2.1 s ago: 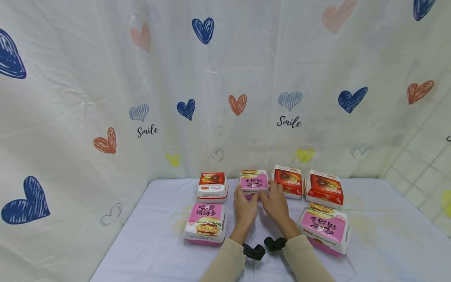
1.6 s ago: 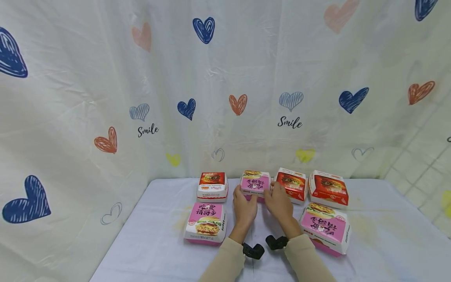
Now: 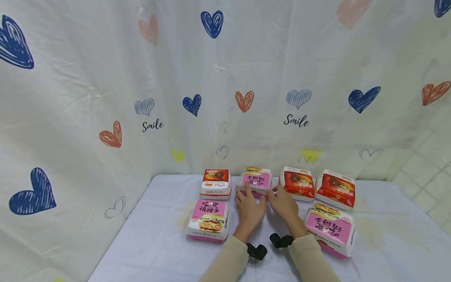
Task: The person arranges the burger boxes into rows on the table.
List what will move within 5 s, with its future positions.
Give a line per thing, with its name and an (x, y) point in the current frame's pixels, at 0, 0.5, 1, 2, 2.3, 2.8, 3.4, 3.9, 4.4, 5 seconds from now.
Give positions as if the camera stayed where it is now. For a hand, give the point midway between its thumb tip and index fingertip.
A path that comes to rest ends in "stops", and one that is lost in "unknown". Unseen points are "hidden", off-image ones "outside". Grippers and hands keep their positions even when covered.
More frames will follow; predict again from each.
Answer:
right hand: (277, 192) (271, 176) (270, 175) (276, 183) (278, 184) stops

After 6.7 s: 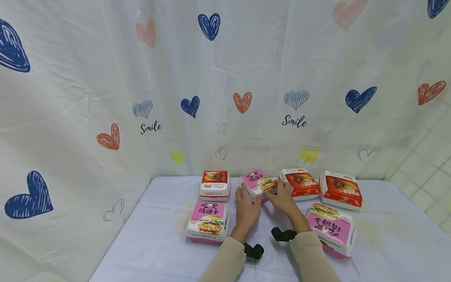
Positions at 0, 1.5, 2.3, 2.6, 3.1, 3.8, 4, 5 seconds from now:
pink burger box: (330, 229) (330, 229) (330, 229) (330, 229) (330, 229) (330, 229) (330, 229) (318, 227)
left hand: (258, 189) (255, 190) (255, 190) (255, 189) (262, 180) (296, 205) (303, 214) (307, 224)
right hand: (277, 187) (280, 188) (280, 187) (281, 187) (290, 177) (338, 193) (343, 203) (334, 214)

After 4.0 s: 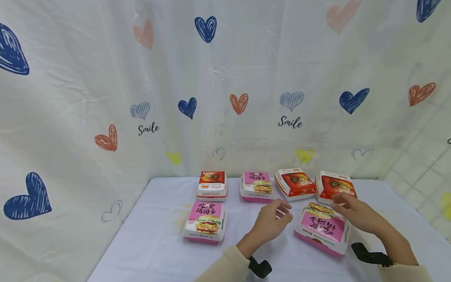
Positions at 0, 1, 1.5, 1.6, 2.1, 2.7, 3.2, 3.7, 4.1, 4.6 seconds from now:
pink burger box: (323, 228) (313, 226) (303, 224) (301, 223) (293, 223) (284, 223) (283, 222) (281, 223) stops
left hand: (299, 213) (303, 223) (293, 221) (291, 220) (284, 220) (274, 216) (271, 215) (268, 213) (268, 214) (275, 218)
right hand: (338, 202) (329, 213) (318, 211) (317, 212) (308, 213) (301, 215) (303, 214) (303, 218) (303, 222) (300, 220)

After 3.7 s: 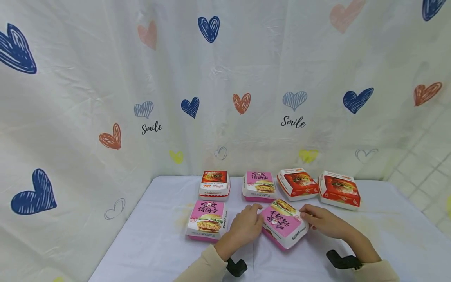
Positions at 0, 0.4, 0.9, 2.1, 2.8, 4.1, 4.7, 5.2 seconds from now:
pink burger box: (283, 222) (282, 223) (281, 222) (278, 223) (275, 222) (271, 220) stops
right hand: (305, 218) (306, 222) (302, 220) (296, 216) (295, 218) (296, 221) (293, 221) (291, 221)

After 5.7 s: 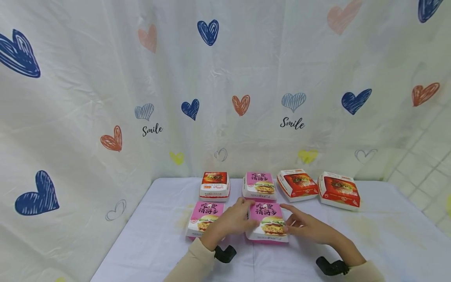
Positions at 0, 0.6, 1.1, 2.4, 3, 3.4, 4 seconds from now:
left hand: (264, 213) (262, 215) (261, 215) (278, 177) (293, 171) (300, 178) unknown
right hand: (287, 218) (284, 218) (284, 219) (312, 199) (315, 185) stops

